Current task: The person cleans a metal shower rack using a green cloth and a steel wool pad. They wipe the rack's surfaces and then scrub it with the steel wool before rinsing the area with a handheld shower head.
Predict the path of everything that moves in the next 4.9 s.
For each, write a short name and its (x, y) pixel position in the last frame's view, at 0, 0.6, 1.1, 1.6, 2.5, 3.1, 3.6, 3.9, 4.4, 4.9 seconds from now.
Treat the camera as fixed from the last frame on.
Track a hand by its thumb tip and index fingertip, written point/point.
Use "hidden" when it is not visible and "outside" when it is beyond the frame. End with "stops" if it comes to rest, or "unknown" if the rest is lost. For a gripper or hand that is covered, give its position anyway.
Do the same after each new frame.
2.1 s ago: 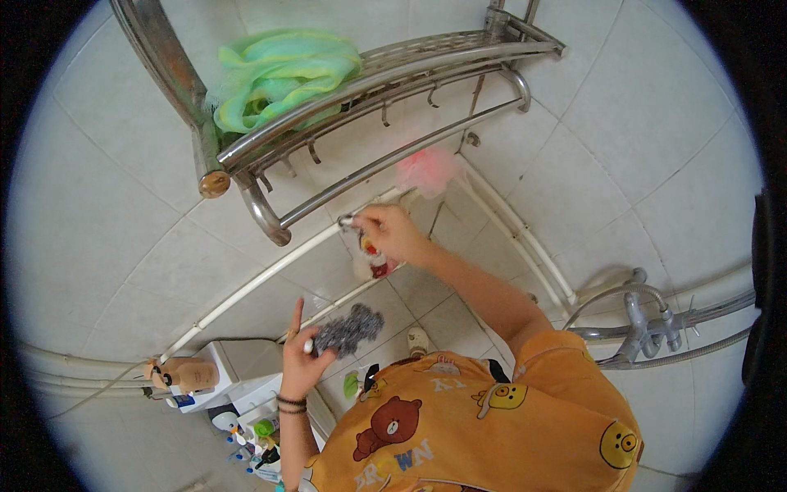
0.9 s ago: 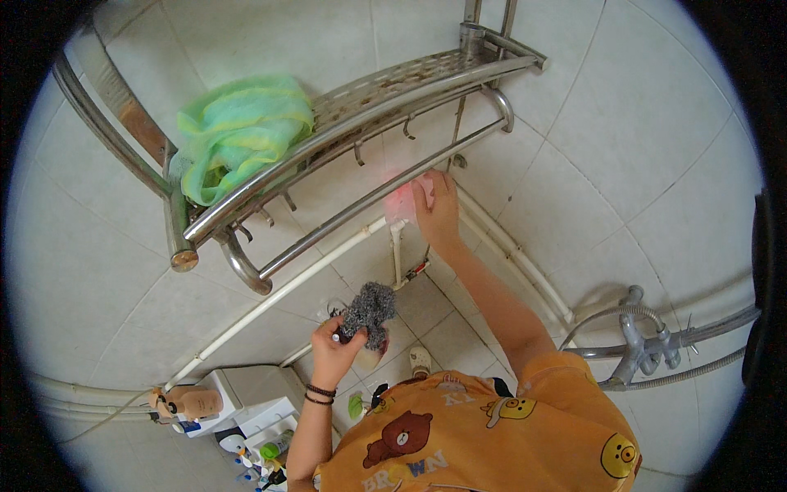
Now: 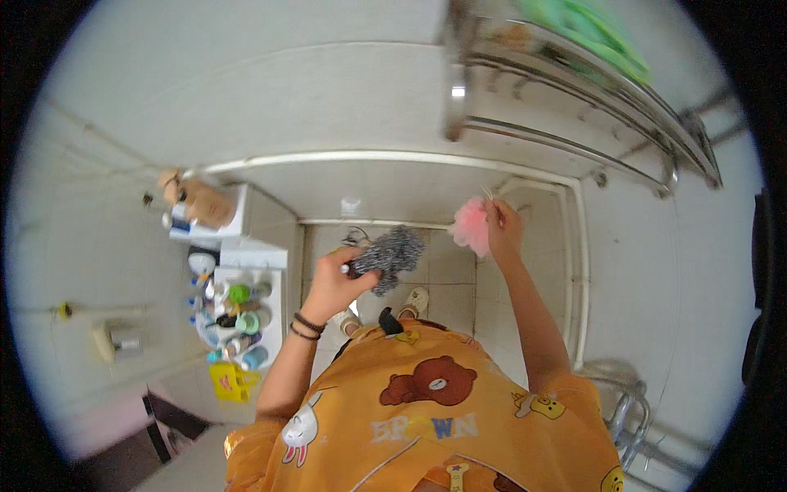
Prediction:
grey steel wool pad: (391, 257) (276, 286) (176, 263) (195, 249) (179, 336) (227, 368) (261, 357) (282, 354) (302, 368) (312, 379)
pink mesh bath pouf: (473, 226) (314, 249) (292, 266) (279, 262) (243, 264) (261, 266) (264, 264) stops
clear drawstring pouch: (357, 242) hidden hidden (236, 263) stops
left hand: (377, 273)/(369, 261) (269, 305)/(266, 285) (160, 272)/(162, 266) (182, 259)/(183, 262) (173, 352)/(179, 358) (223, 384)/(224, 380) (257, 375)/(256, 375) (278, 369)/(277, 373) (302, 379)/(298, 383) (309, 391)/(308, 393)
right hand: (489, 205)/(485, 206) (323, 246)/(325, 248) (295, 253)/(298, 254) (281, 264)/(285, 263) (249, 261)/(248, 257) (270, 272)/(256, 256) (277, 264)/(273, 254) (277, 266)/(271, 260) (333, 308)/(333, 304) (346, 317)/(344, 307)

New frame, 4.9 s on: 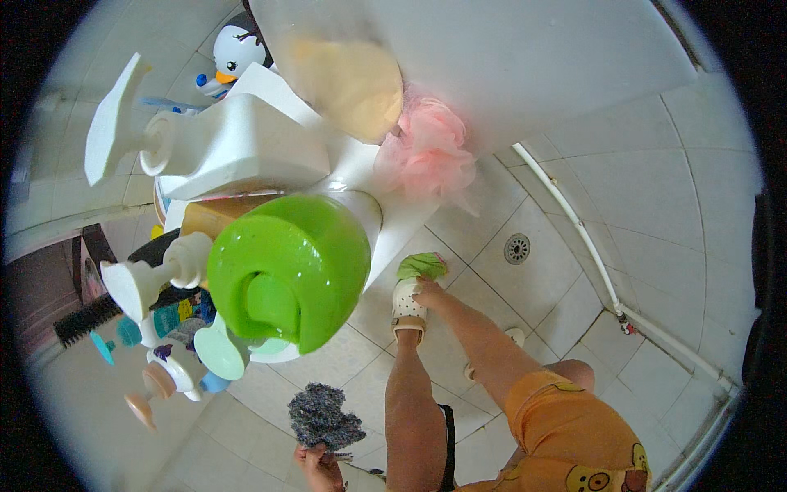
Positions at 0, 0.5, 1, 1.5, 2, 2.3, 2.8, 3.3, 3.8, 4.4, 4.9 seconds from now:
grey steel wool pad: (323, 418) (326, 452) hidden hidden hidden hidden hidden hidden hidden hidden hidden
small green bath mitt: (422, 267) (480, 227) (363, 146) (363, 146) (363, 146) (363, 146) (363, 146) (363, 146) (363, 146) hidden hidden
left hand: (312, 447)/(304, 441) (318, 484)/(308, 478) unknown
right hand: (410, 298)/(413, 277) (484, 293)/(489, 254) (646, 374)/(605, 309) unknown

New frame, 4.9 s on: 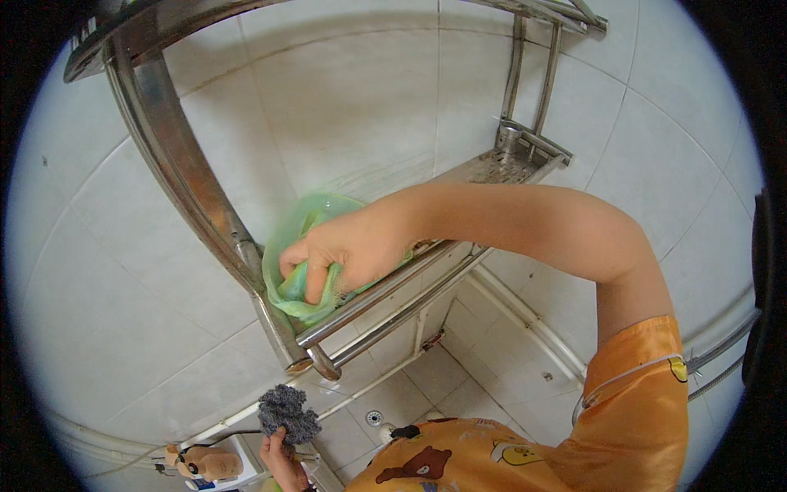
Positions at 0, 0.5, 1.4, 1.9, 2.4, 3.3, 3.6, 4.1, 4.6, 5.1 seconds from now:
green cloth with yellow trim: (314, 256) (429, 195) (338, 245) (474, 157) (451, 167) (483, 108) (489, 110) (479, 115) (479, 84) (326, 145)
grey steel wool pad: (288, 413) (285, 425) (289, 421) (297, 416) (295, 414) (287, 412) (284, 402) (291, 398) (285, 430) (288, 417)
left hand: (281, 432)/(282, 433) (277, 443)/(279, 436) (277, 431)/(282, 439) (283, 429)/(291, 428) (281, 433)/(291, 432) (275, 428)/(283, 433) (273, 436)/(280, 439) (286, 416)/(293, 418) (276, 449)/(280, 443) (277, 437)/(277, 426)
right hand: (350, 291)/(329, 301) (462, 216)/(452, 219) (373, 273)/(337, 272) (482, 177)/(458, 163) (462, 185)/(437, 172) (485, 93)/(511, 72) (484, 91)/(494, 74) (478, 107)/(501, 74) (454, 71)/(457, 51) (304, 204)/(269, 185)

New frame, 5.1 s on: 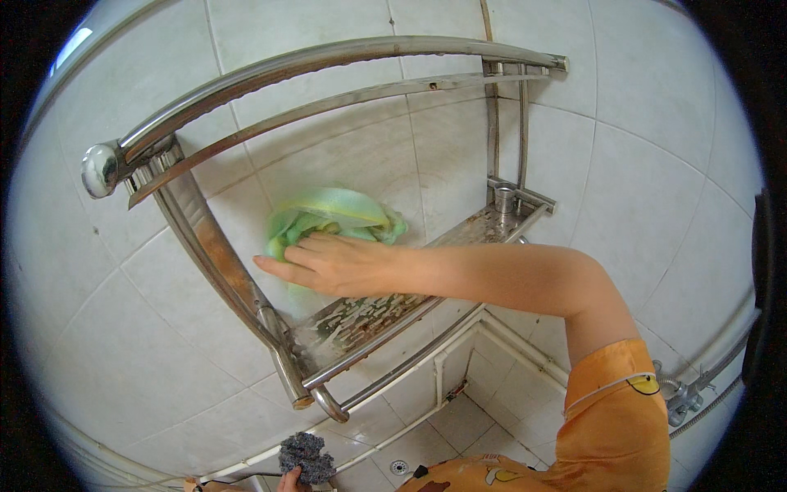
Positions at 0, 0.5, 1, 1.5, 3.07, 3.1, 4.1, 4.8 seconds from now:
green cloth with yellow trim: (327, 228) (324, 217) (332, 150) (424, 202) (433, 123) (438, 122) (318, 222) (370, 154)
grey steel wool pad: (306, 458) (300, 465) (301, 467) (297, 474) (304, 441) (304, 442) (304, 450) (303, 451)
left hand: (294, 473)/(295, 465) (289, 475)/(292, 479) (290, 479)/(292, 491) (288, 487)/outside (296, 443)/(298, 436) (295, 443)/(298, 436) (298, 448)/(301, 443) (302, 455)/(305, 450)
right hand: (313, 276)/(283, 261) (330, 267)/(290, 269) (333, 184)/(280, 163) (432, 209)/(403, 234) (421, 137)/(424, 103) (429, 131)/(437, 98) (327, 242)/(275, 234) (345, 171)/(322, 111)

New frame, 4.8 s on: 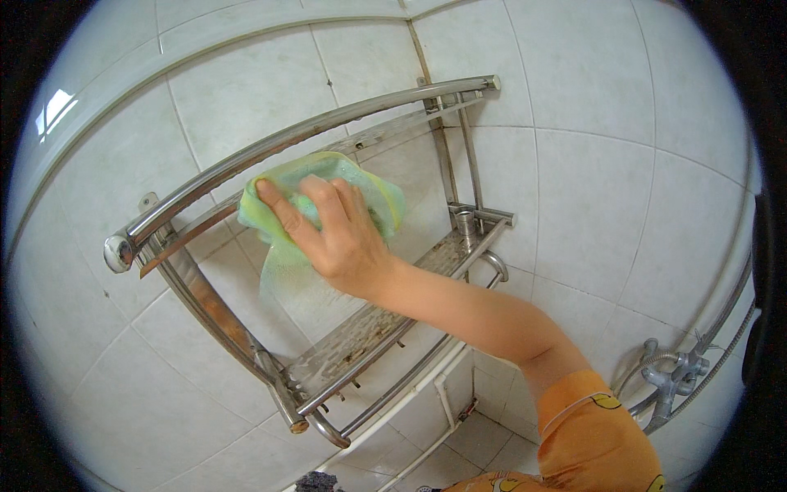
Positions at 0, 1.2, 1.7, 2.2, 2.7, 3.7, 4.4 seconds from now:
green cloth with yellow trim: (317, 212) (345, 306) (347, 357) (401, 272) (399, 401) (480, 305) (397, 388)
grey steel wool pad: (316, 482) outside outside outside outside (333, 491) (332, 491)
left hand: (316, 486)/(318, 482) outside outside outside outside outside outside
right hand: (302, 228)/(271, 185) (354, 293)/(305, 290) (350, 370)/(339, 368) (416, 265)/(394, 256) (408, 430)/(394, 417) (484, 311)/(478, 285) (404, 401)/(391, 388)

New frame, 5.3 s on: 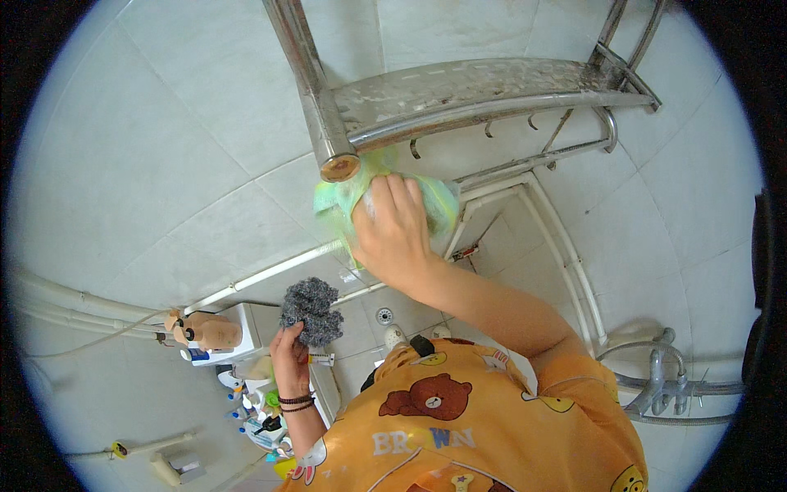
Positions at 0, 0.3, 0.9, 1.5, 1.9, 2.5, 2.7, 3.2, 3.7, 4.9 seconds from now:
green cloth with yellow trim: (375, 207) (375, 215) (381, 167) (413, 229) (427, 181) (430, 179) (482, 158) (549, 142) (578, 136) (556, 156)
grey steel wool pad: (311, 311) (313, 305) (317, 313) (313, 305) (315, 296) (322, 290) (322, 288) (308, 302) (309, 291) (314, 297)
left hand: (297, 325)/(291, 335) (299, 320)/(296, 326) (307, 327)/(303, 333) (299, 320)/(294, 328) (297, 310)/(293, 319) (304, 300)/(306, 302) (303, 301)/(305, 303) (293, 310)/(293, 309) (289, 308)/(291, 294) (293, 310)/(298, 301)
right hand: (358, 225)/(364, 214) (367, 253)/(369, 247) (337, 184)/(337, 181) (412, 260)/(410, 249) (413, 178)/(417, 167) (403, 180)/(401, 164) (472, 159)/(473, 146) (545, 129)/(550, 125) (574, 125)/(578, 115) (540, 163)/(559, 145)

